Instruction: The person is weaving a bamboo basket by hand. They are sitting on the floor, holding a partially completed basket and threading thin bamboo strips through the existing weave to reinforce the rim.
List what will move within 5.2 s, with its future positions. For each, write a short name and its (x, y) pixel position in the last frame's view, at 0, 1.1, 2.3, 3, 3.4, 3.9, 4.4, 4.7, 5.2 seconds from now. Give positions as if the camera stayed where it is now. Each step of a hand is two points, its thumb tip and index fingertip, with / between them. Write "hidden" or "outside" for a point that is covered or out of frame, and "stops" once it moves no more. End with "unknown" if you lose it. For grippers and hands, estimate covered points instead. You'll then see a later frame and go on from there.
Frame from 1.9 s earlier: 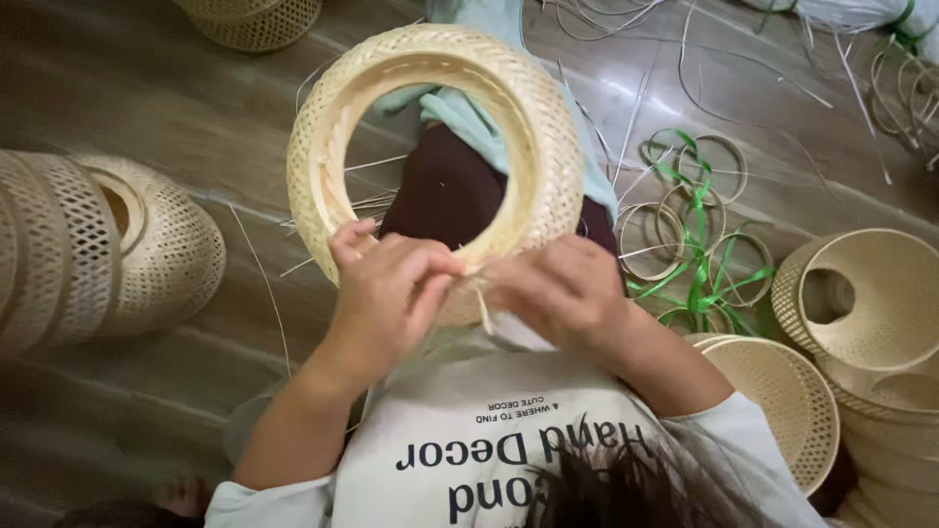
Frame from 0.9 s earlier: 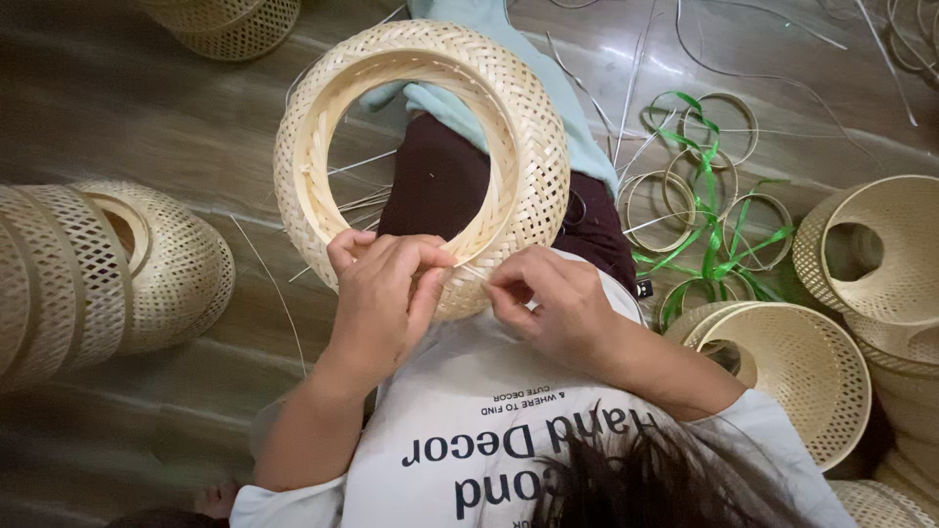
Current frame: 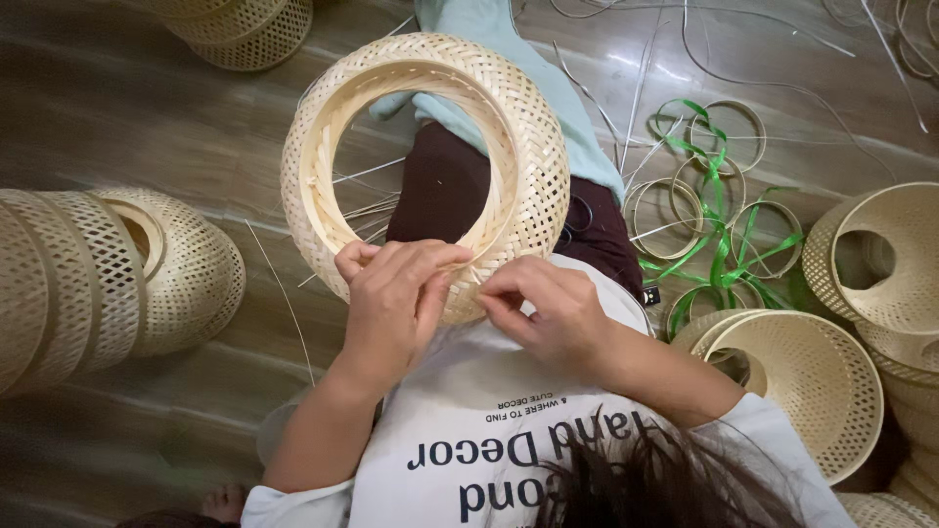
woven bamboo basket: (425, 176) (421, 174) (516, 248) (486, 222) (400, 172) (437, 180) (412, 174) (439, 170) (449, 171)
thin white binding strip with needle: (469, 273) hidden hidden hidden hidden hidden hidden hidden (310, 329)
left hand: (446, 274)/(464, 252) (446, 277)/(462, 253) (398, 306)/(411, 299) (328, 270)/(340, 262) (167, 348)/(198, 314) outside (95, 407)/(120, 388) (242, 291)/(290, 243) (265, 293)/(289, 277)
right hand: (483, 298)/(489, 287) (486, 289)/(480, 271) (513, 199)/(503, 187) (488, 171)/(483, 156) (411, 240)/(406, 222) (367, 299)/(327, 271) (374, 308)/(339, 283) (361, 271)/(334, 244) (372, 255)/(356, 230)

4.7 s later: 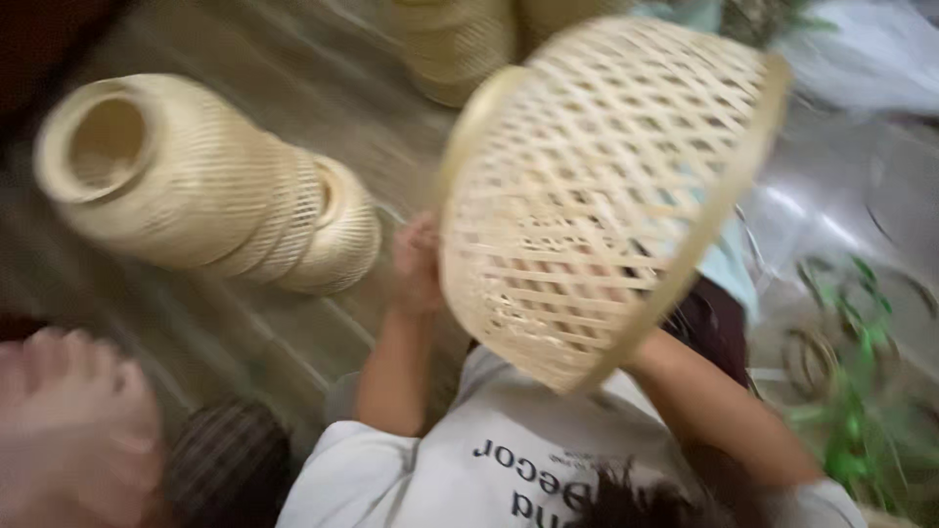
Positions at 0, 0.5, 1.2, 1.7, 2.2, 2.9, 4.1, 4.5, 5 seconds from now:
woven bamboo basket: (602, 202) (608, 206) (617, 212) (635, 245) (569, 229) (565, 234) (570, 238) (567, 226) (563, 181)
thin white binding strip with needle: hidden (444, 291) hidden hidden hidden (637, 267) (651, 243) (690, 212) (624, 216)
left hand: (424, 236)/(465, 220) (429, 249)/(447, 247) (442, 253)/(460, 252) (469, 254)/(484, 250) (471, 258)/(479, 255) (564, 304)/(567, 301) (577, 300)/(579, 299) (577, 291)/(577, 283) (569, 282)/(565, 273)
right hand: (510, 256)/(500, 228) (519, 251)/(514, 228) (524, 252)/(522, 237) (600, 248)/(594, 244) (711, 253)/(699, 256) (659, 259)/(652, 259) (694, 201)/(697, 205) (708, 231)/(692, 219) (626, 273)/(628, 260)

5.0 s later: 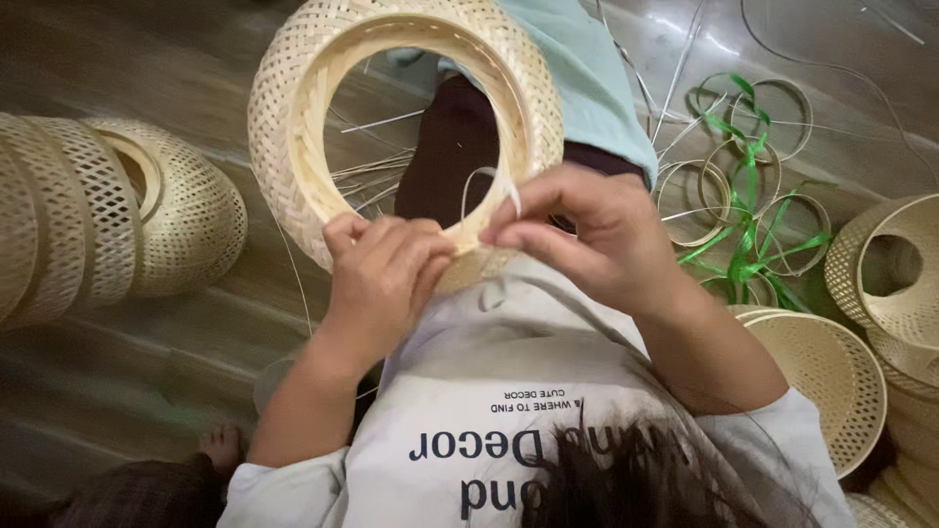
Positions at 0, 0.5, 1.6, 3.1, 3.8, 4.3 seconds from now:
woven bamboo basket: (406, 135) (424, 149) (413, 142) (363, 179) (382, 155) (383, 161)
thin white binding strip with needle: (489, 176) (499, 177) (447, 221) (448, 294) (498, 271) (484, 243)
left hand: (451, 260)/(444, 252) (479, 291)/(468, 276) (463, 278)/(457, 267) (408, 249)/(414, 242) (409, 207)/(413, 197) (436, 225)/(439, 217)
right hand: (508, 248)/(505, 232) (520, 224)/(525, 200) (482, 247)/(477, 229) (471, 345)/(460, 343) (526, 324)/(504, 311) (478, 262)/(469, 251)

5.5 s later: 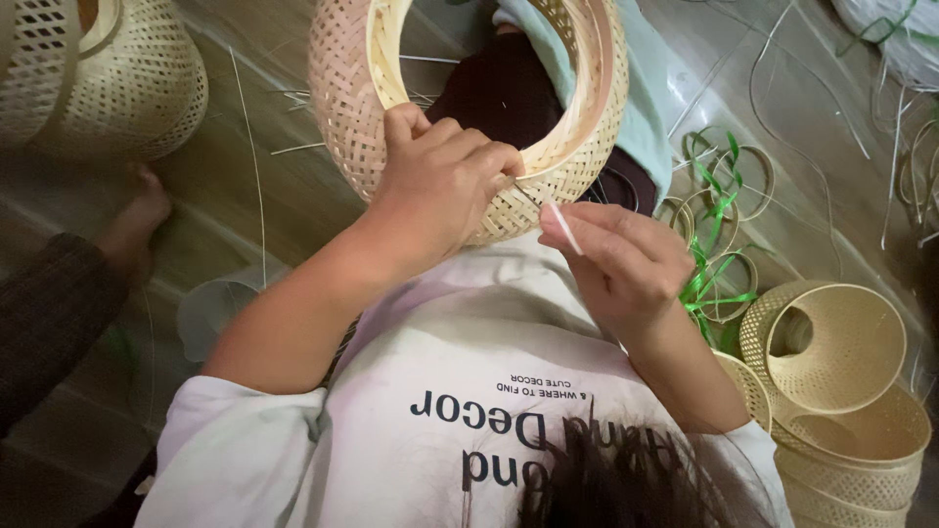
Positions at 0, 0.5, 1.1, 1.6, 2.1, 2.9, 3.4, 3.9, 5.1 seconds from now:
woven bamboo basket: (469, 91) (487, 94) (548, 152) (585, 195) (585, 211) (579, 181) (516, 111) (507, 126) (555, 85)
thin white binding strip with needle: (558, 220) (562, 206) (386, 131) (461, 172) (469, 188) hidden hidden hidden hidden
left hand: (505, 186)/(512, 175) (506, 184)/(516, 178) (403, 141)/(426, 131) (448, 178)/(470, 169) (455, 195)/(476, 185) (396, 177)/(426, 126) (284, 114)/(331, 102) (177, 179)/(194, 159) (401, 162)/(390, 116)
right hand: (544, 226)/(550, 218) (524, 224)/(532, 212) (804, 187)/(752, 162) (691, 169)/(656, 152) (641, 206)/(628, 184) (593, 147)/(608, 107) (499, 191)/(498, 152) (410, 226)/(408, 194) (606, 154)/(603, 142)

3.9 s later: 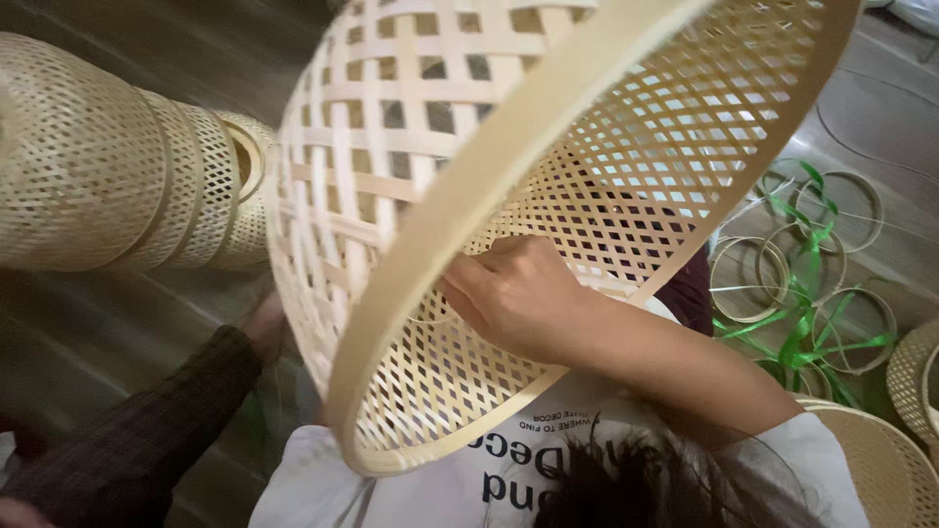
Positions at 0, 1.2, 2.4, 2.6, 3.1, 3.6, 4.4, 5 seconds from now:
woven bamboo basket: (536, 198) (558, 162) (544, 161) (533, 159) (536, 167) (540, 159) (534, 162) (527, 156)
thin white binding strip with needle: hidden hidden (566, 164) (660, 172) (620, 203) (584, 195) (583, 209) (541, 219)
left hand: (310, 277)/(321, 261) (438, 241)/(431, 211) (564, 277)/(556, 218) (550, 280)/(545, 221) (526, 267)/(517, 222) (538, 277)/(525, 263) (545, 290)/(543, 259) (537, 281)/(534, 263)
right hand: (444, 285)/(440, 262) (630, 204)/(626, 195) (587, 245)/(591, 237) (658, 189)/(654, 197) (683, 190)/(677, 184) (602, 252)/(606, 232) (586, 251)/(598, 233) (552, 262)/(564, 247)

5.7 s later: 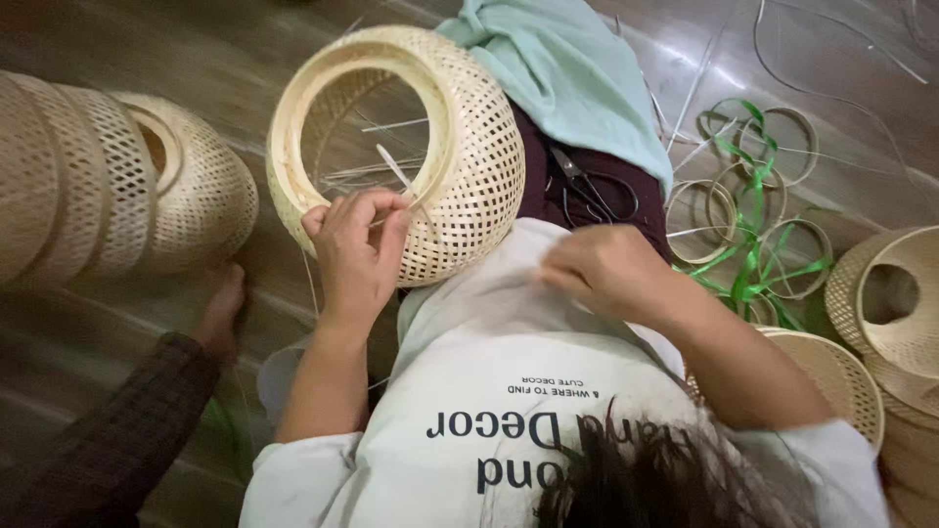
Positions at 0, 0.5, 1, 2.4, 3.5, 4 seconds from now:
woven bamboo basket: (396, 155) (383, 174) (390, 183) (420, 162) (475, 177) (586, 244)
thin white binding strip with needle: (403, 179) (457, 253) (464, 270) (498, 221) (308, 202) (407, 277)
left hand: (407, 218)/(402, 209) (397, 225)/(388, 212) (400, 221)/(403, 203) (458, 219)/(466, 210) (339, 214)/(353, 199) (408, 277)/(431, 262)
right hand: (535, 282)/(552, 278) (523, 309)/(523, 301) (480, 291)/(471, 301) (495, 233)/(491, 225) (664, 154)/(670, 153) (583, 138)/(597, 129)

